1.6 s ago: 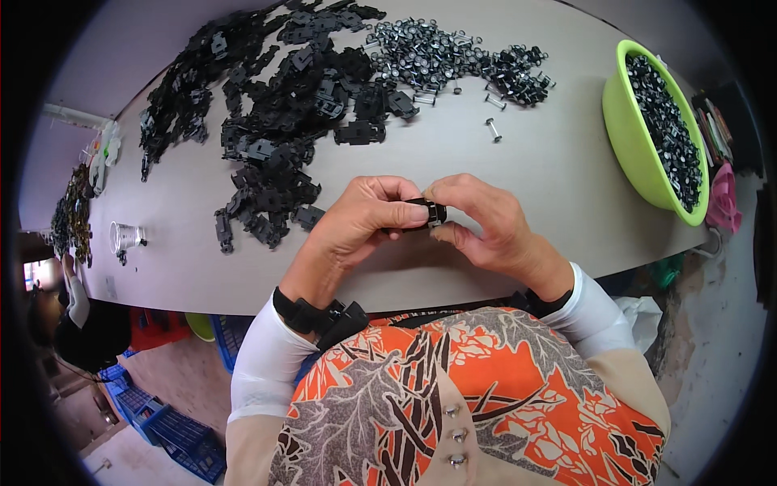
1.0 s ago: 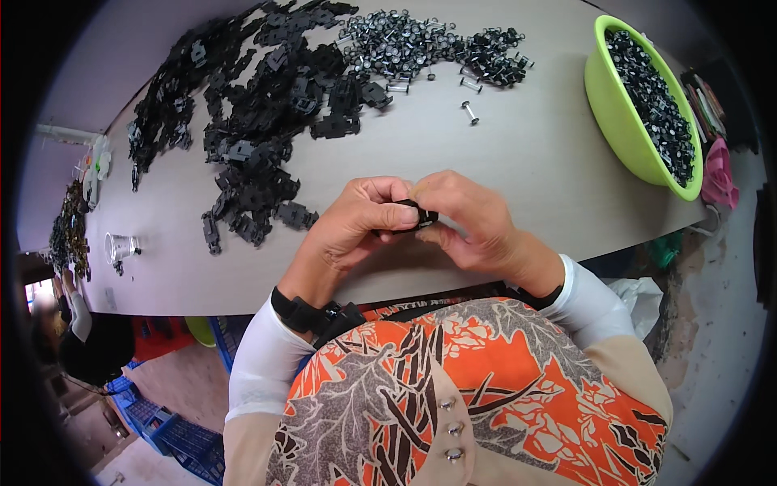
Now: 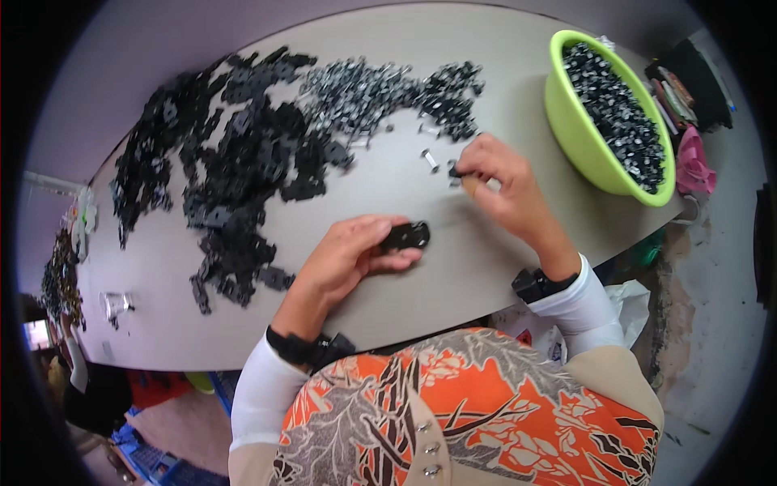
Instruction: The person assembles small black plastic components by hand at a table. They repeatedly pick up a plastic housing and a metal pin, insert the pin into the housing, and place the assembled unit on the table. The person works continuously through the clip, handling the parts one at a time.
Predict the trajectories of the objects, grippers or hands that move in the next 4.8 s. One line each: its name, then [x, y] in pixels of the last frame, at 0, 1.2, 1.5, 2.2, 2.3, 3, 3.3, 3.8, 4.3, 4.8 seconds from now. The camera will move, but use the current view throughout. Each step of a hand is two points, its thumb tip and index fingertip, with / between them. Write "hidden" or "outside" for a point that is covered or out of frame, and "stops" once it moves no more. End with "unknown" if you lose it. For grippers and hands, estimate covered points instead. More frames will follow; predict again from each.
black plastic chassis: [406, 236] [280, 349] hidden hidden hidden hidden hidden hidden hidden hidden
black plastic chassis: hidden hidden hidden [316, 229] [313, 214] [360, 226] [376, 238] [382, 245] [376, 239] [408, 322]
metal axle pin with wheels: [454, 174] [295, 346] hidden hidden hidden hidden hidden hidden hidden hidden
metal axle pin with wheels: [430, 160] [430, 160] [436, 158] [430, 173] [423, 177] [374, 217] [392, 232] [396, 243] [387, 237] hidden
left hand: [386, 221]/[404, 223] [283, 347]/[271, 345] [235, 378]/[226, 383] [325, 237]/[326, 215] [325, 222]/[326, 201] [352, 207]/[358, 216] [367, 216]/[378, 223] [381, 227]/[383, 237] [370, 222]/[377, 223] [420, 309]/[420, 318]
right hand: [469, 179]/[462, 173] [373, 275]/[343, 268] [447, 165]/[430, 150] [434, 182]/[428, 168] [426, 188]/[420, 173] [390, 230]/[370, 200] [405, 243]/[387, 220] [419, 189]/[413, 169] [468, 143]/[455, 127] [469, 162]/[461, 150]

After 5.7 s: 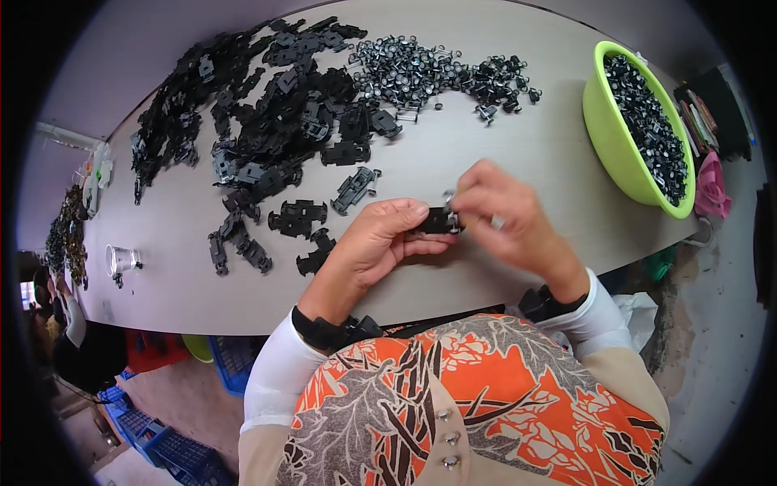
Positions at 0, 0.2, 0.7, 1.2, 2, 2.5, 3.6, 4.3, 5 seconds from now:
black plastic chassis: [437, 221] [425, 227] [419, 230] [413, 251] hidden hidden hidden hidden hidden
black plastic chassis: [316, 253] [316, 253] [316, 253] [316, 253] [316, 253] [341, 229] [426, 227] [435, 205] [437, 210]
metal axle pin with wheels: [452, 211] [432, 221] [423, 227] [415, 250] hidden hidden hidden hidden hidden
metal axle pin with wheels: [472, 178] [472, 178] [472, 178] [472, 178] [459, 185] hidden hidden [444, 205] hidden
metal axle pin with wheels: hidden hidden hidden hidden hidden [535, 95] [535, 95] [527, 130] [487, 175]
left hand: [421, 203]/[437, 213] [421, 203]/[422, 220] [405, 212]/[417, 228] [406, 243]/[402, 256] [243, 337]/[239, 342] [350, 237]/[346, 215] [427, 202]/[434, 208] [424, 194]/[431, 198] [411, 182]/[439, 199]
right hand: [469, 213]/[462, 208] [452, 223]/[445, 216] [442, 233]/[435, 227] [428, 252]/[415, 243] [463, 190]/[455, 180] [459, 213]/[449, 198] [437, 242]/[440, 218] [534, 130]/[530, 122] [503, 180]/[496, 175]

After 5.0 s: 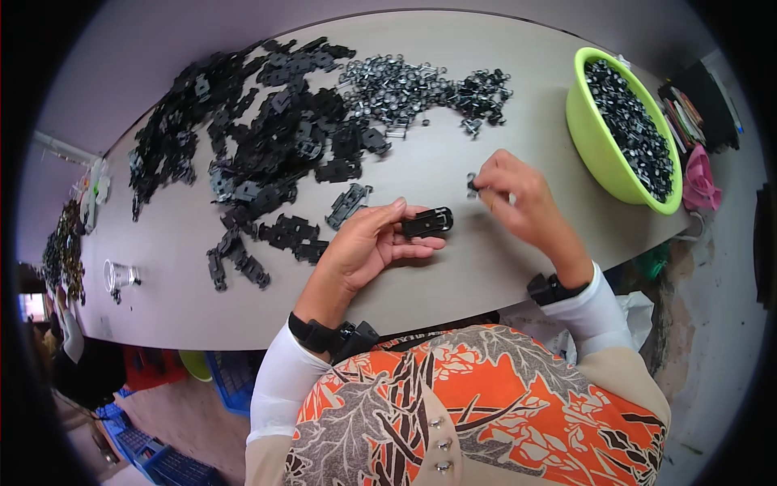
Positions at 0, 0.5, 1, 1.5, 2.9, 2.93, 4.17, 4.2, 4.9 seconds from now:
black plastic chassis: [426, 222] [411, 239] [325, 315] [268, 364] hidden hidden hidden hidden hidden
black plastic chassis: [348, 205] [348, 205] [348, 205] [345, 207] [427, 226] [427, 226] [423, 215] [422, 215] [411, 239]
metal axle pin with wheels: [472, 186] [414, 237] hidden hidden hidden hidden hidden hidden hidden
metal axle pin with wheels: hidden [365, 199] [365, 199] hidden [439, 222] [440, 222] [435, 213] [434, 213] hidden
metal axle pin with wheels: hidden hidden hidden hidden hidden hidden [491, 172] [491, 172] [420, 237]
left hand: [400, 197]/[428, 212] [405, 224]/[413, 241] [402, 271]/[390, 275] [268, 372]/[259, 375] [423, 215]/[424, 217] [424, 215]/[424, 218] [416, 207]/[424, 205] [416, 207]/[425, 205] [402, 227]/[429, 222]
right hand: [488, 190]/[481, 186] [432, 241]/[429, 240] [402, 287]/[385, 273] [368, 205]/[366, 188] [450, 237]/[439, 205] [450, 237]/[439, 206] [495, 161]/[492, 150] [497, 155]/[495, 142] [436, 241]/[430, 240]

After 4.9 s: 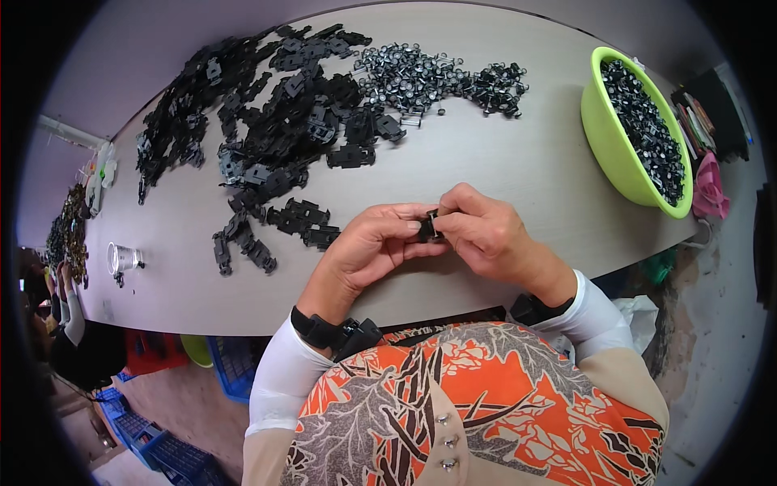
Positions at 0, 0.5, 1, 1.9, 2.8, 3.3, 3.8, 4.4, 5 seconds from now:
black plastic chassis: [425, 227] [423, 242] [304, 321] hidden hidden hidden hidden hidden hidden
black plastic chassis: [322, 237] [322, 237] [322, 237] [345, 245] [382, 233] [437, 226] [450, 241] [439, 223] [427, 222]
metal axle pin with wheels: [433, 226] [426, 237] [323, 317] hidden hidden hidden hidden hidden hidden
metal axle pin with wheels: hidden hidden hidden [445, 120] [454, 145] [449, 219] [457, 244] [449, 226] hidden
metal axle pin with wheels: hidden hidden hidden hidden hidden hidden hidden [507, 151] [438, 221]
left hand: [416, 215]/[442, 212] [422, 235]/[417, 245] [305, 323]/[297, 319] [338, 259]/[343, 231] [388, 239]/[388, 222] [433, 218]/[434, 216] [444, 227]/[443, 232] [434, 213]/[439, 213] [409, 203]/[434, 211]
right hand: [449, 231]/[443, 229] [438, 254]/[431, 247] [435, 185]/[417, 169] [448, 134]/[448, 117] [451, 151]/[452, 143] [457, 232]/[445, 205] [456, 259]/[452, 231] [515, 156]/[508, 145] [455, 226]/[446, 221]

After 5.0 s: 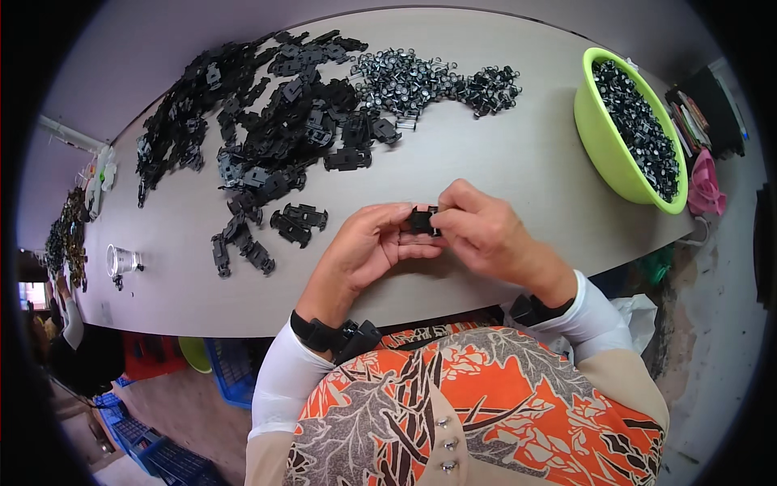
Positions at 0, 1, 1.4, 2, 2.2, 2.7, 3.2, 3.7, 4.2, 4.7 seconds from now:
black plastic chassis: [422, 221] [415, 254] [359, 288] hidden hidden hidden hidden hidden hidden hidden
black plastic chassis: [290, 227] [290, 227] [290, 227] [290, 227] [290, 227] [325, 227] [379, 228] [420, 235] [444, 250] [446, 243]
metal axle pin with wheels: [433, 221] [416, 252] [375, 287] hidden hidden hidden hidden hidden hidden hidden
metal axle pin with wheels: hidden hidden hidden [428, 152] [447, 175] [452, 193] [456, 206] [437, 226] [453, 242] [457, 241]
left hand: [405, 204]/[430, 212] [411, 248]/[409, 259] [360, 293]/[345, 292] [247, 344]/[243, 343] [278, 261]/[272, 246] [334, 237]/[326, 215] [370, 217]/[365, 208] [414, 236]/[420, 225] [440, 242]/[444, 238] [442, 233]/[442, 235]
right hand: [451, 226]/[442, 221] [430, 257]/[421, 251] [413, 255]/[388, 243] [438, 149]/[430, 145] [452, 176]/[446, 170] [463, 205]/[452, 189] [467, 210]/[455, 201] [442, 237]/[435, 212] [458, 250]/[445, 226] [460, 252]/[448, 220]

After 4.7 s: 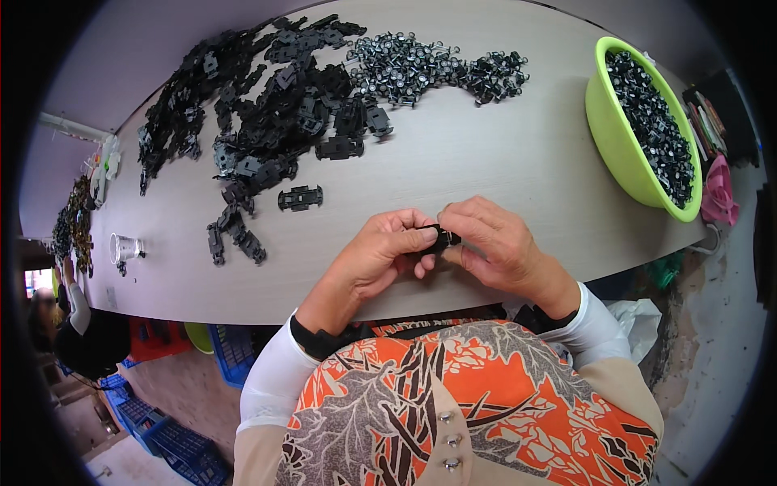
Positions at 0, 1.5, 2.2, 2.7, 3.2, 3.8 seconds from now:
black plastic chassis: [436, 239] [412, 231] [408, 235] [403, 239] [373, 250] hidden
metal axle pin with wheels: hidden [471, 142] [412, 230] [407, 236] hidden hidden
left hand: [433, 228]/[434, 229] [392, 211]/[411, 209] [398, 223]/[408, 218] [393, 226]/[402, 238] [393, 247]/[384, 251] [241, 356]/[235, 364]
right hand: [452, 249]/[437, 216] [491, 137]/[476, 135] [436, 237]/[423, 237] [427, 245]/[420, 242] [407, 261]/[383, 251] [431, 101]/[425, 93]

